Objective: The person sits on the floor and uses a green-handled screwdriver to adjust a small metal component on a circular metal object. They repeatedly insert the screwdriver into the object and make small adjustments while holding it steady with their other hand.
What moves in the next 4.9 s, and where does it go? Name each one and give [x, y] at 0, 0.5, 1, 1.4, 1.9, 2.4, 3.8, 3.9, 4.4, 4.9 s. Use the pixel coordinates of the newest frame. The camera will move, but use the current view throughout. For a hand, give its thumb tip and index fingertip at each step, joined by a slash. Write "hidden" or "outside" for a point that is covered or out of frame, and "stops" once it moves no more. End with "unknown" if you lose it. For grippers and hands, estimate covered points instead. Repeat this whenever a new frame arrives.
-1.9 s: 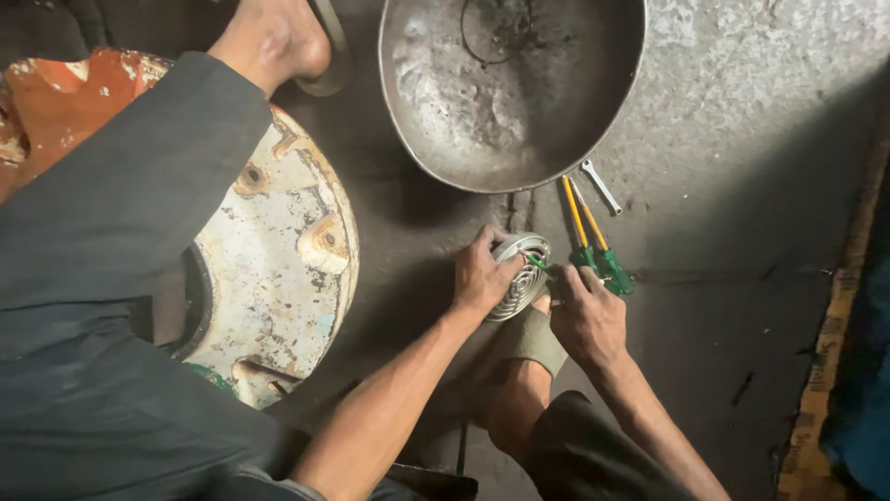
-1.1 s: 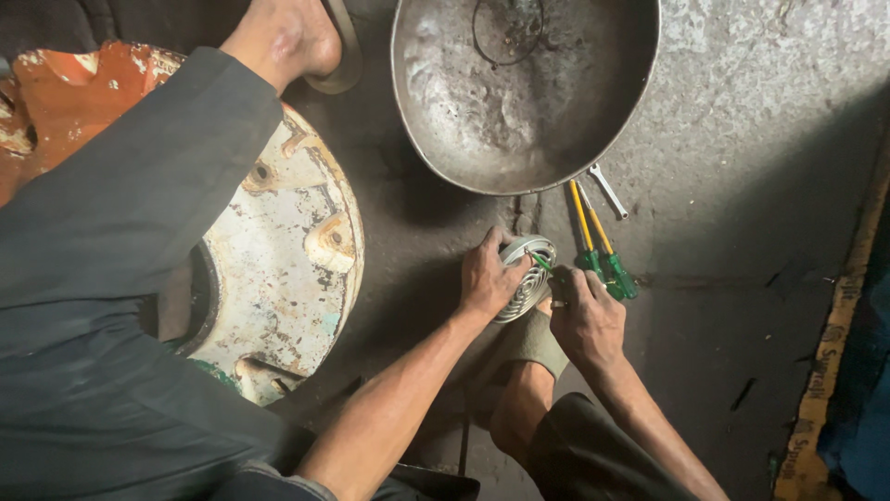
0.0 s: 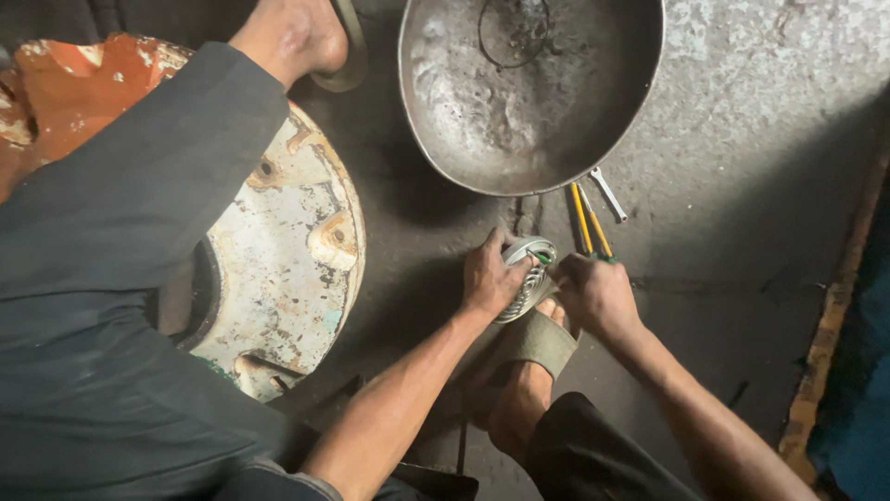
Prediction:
round ribbed metal grille: [526, 280] [526, 287] [545, 279] [557, 277] [585, 266] [586, 262] [537, 263] stops
small green screwdriver: [552, 264] [562, 272] [609, 250] [616, 253] [634, 246] [626, 240] [567, 238] [570, 242] [581, 246] [568, 247]
left hand: [535, 258]/[517, 245] [534, 264]/[514, 250] [557, 250]/[531, 240] [573, 247]/[547, 233] [607, 238]/[578, 217] [602, 232]/[578, 214] [553, 232]/[529, 214] [550, 234]/[530, 212] [540, 239]/[537, 203] [550, 241]/[532, 216]
right hand: [559, 272]/[557, 265] [574, 286]/[573, 256] [612, 248]/[632, 226] [633, 273]/[641, 248] [659, 272]/[681, 240] [640, 263]/[656, 240] [577, 259]/[591, 242] [577, 268]/[581, 252] [578, 269]/[601, 231] [579, 257]/[579, 254]

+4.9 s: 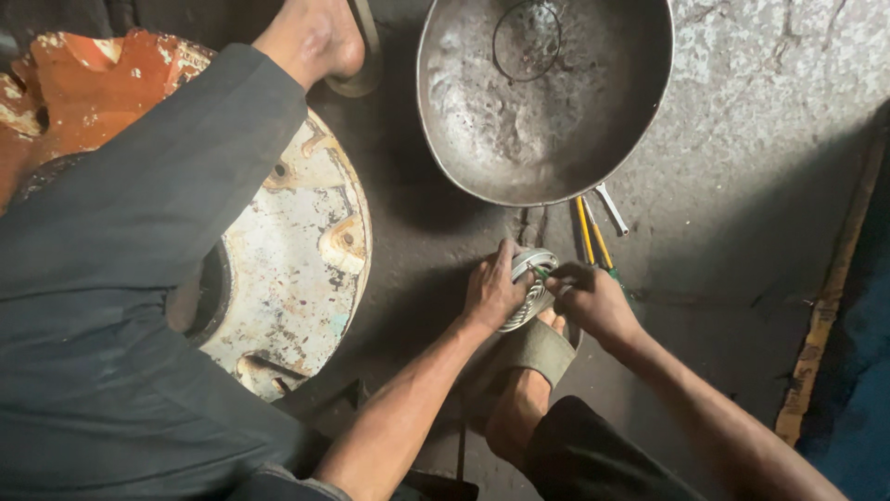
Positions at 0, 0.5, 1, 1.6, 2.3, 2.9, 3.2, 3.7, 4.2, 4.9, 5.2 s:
round ribbed metal grille: [527, 289] [522, 291] [520, 293] [517, 292] [518, 296] [514, 276] [517, 266] [513, 272] stops
small green screwdriver: [547, 277] [543, 275] [539, 277] [537, 276] [555, 279] [593, 288] [611, 238] [577, 261] [592, 255] stops
left hand: [534, 271]/[520, 251] [528, 272]/[511, 241] [526, 274]/[514, 254] [530, 273]/[512, 257] [532, 274]/[514, 254] [510, 252]/[504, 241] [522, 261]/[512, 239] [487, 91]/[487, 71] [481, 80]/[496, 68] [514, 60]/[523, 58] [514, 67]/[523, 65]
right hand: [554, 286]/[555, 283] [552, 274]/[543, 288] [546, 283]/[533, 296] [548, 294]/[554, 282] [554, 278]/[565, 293] [612, 290]/[593, 313] [616, 249]/[594, 235] [580, 270]/[579, 264] [593, 269]/[594, 262] stops

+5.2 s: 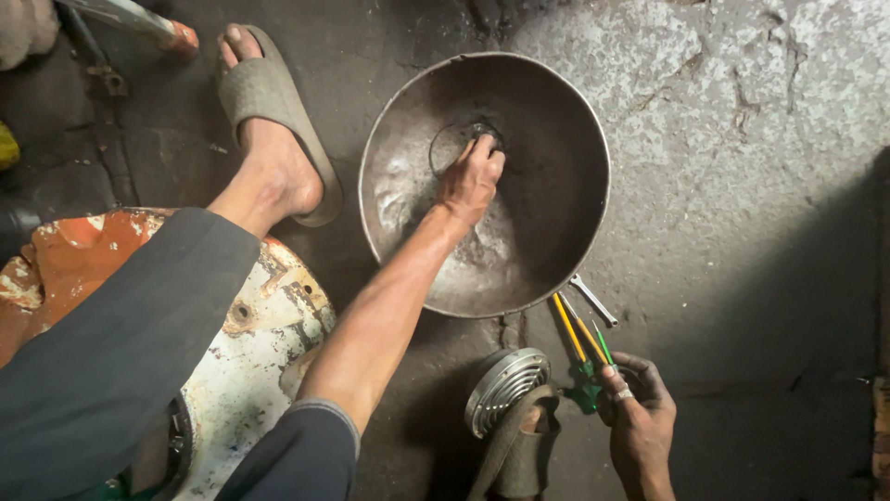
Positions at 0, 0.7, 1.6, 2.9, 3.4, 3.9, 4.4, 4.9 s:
round ribbed metal grille: [505, 391] [505, 391] [505, 391] [505, 391] [505, 391] [505, 391] [505, 391] [509, 373]
small green screwdriver: [606, 352] [580, 364] [557, 369] [525, 365] [539, 351] [576, 355] [557, 355] [574, 341]
left hand: [490, 165]/[498, 162] [500, 210]/[499, 203] [463, 318]/[469, 316] [499, 374]/[507, 361] [512, 380]/[519, 358] [489, 332]/[487, 325] [484, 332]/[483, 328] [521, 305]/[518, 298]
right hand: [608, 372]/[612, 359] [582, 379]/[582, 367] [566, 385]/[563, 366] [532, 403]/[510, 381] [532, 384]/[531, 372] [560, 360]/[557, 345] [547, 367]/[541, 351] [569, 358]/[555, 341]

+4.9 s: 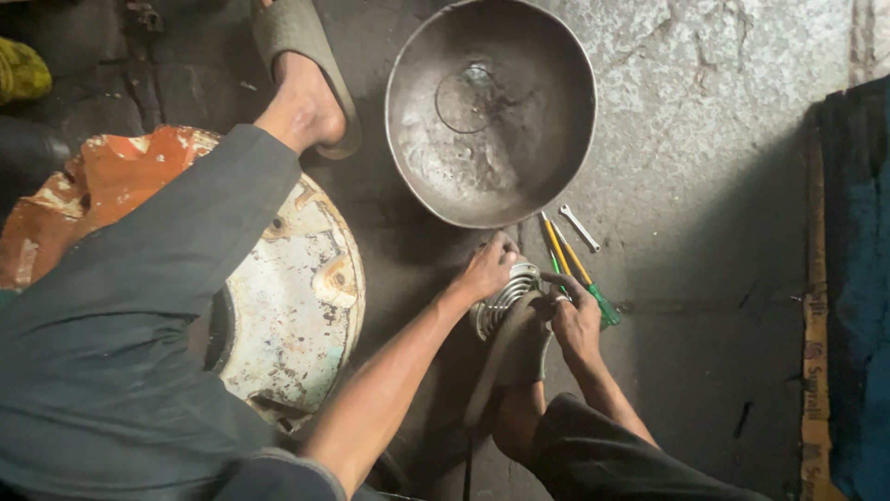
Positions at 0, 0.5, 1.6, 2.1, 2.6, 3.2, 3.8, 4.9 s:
round ribbed metal grille: [505, 298] [506, 298] [489, 297] stops
small green screwdriver: [559, 273] [546, 262] [522, 245] stops
left hand: [512, 250]/[509, 245] [505, 247]/[503, 242] [491, 268]/[494, 263] stops
right hand: [555, 287]/[542, 275] [537, 279]/[532, 267] [519, 273]/[513, 257] stops

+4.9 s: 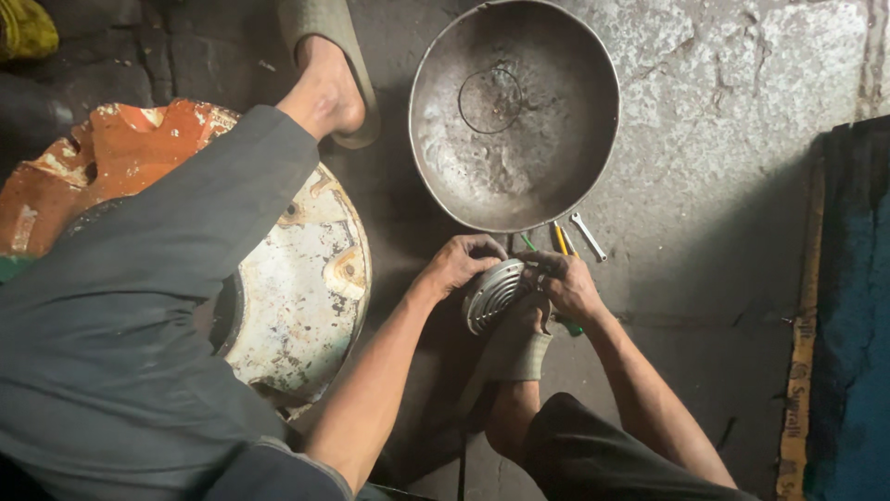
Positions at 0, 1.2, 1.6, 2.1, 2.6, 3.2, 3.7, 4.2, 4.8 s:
small green screwdriver: [530, 245] [542, 291] [531, 288] stops
right hand: [529, 274]/[522, 257] [530, 311]/[553, 266] [538, 303]/[540, 286] [535, 301]/[535, 283] [536, 303]/[535, 281] [543, 310]/[536, 280] [548, 280]/[534, 291] [538, 298]/[543, 286] [537, 288]/[533, 305]

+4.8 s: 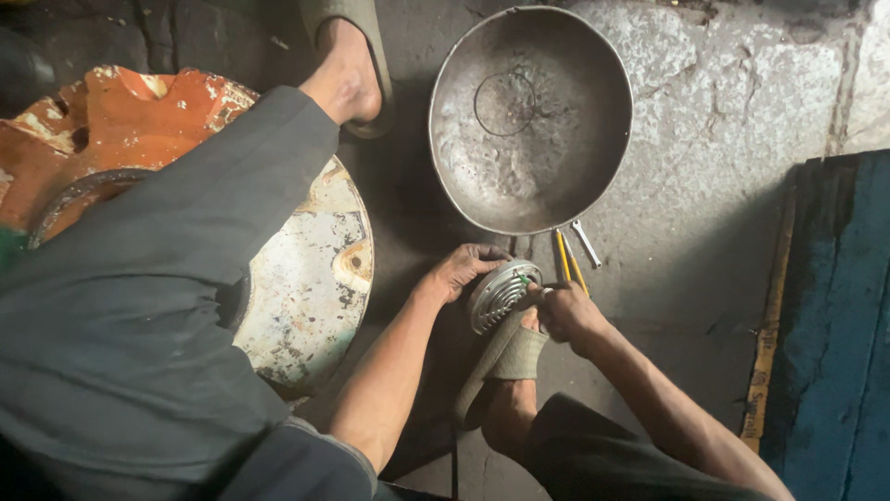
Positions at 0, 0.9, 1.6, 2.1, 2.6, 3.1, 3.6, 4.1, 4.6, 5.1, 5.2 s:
right hand: [534, 289]/[529, 305] [531, 304]/[536, 290] [533, 296]/[531, 291] [531, 298]/[524, 293] [525, 296]/[527, 289] [529, 299]/[522, 291] [520, 298]/[523, 298] [520, 306]/[532, 285] [531, 306]/[532, 295] stops

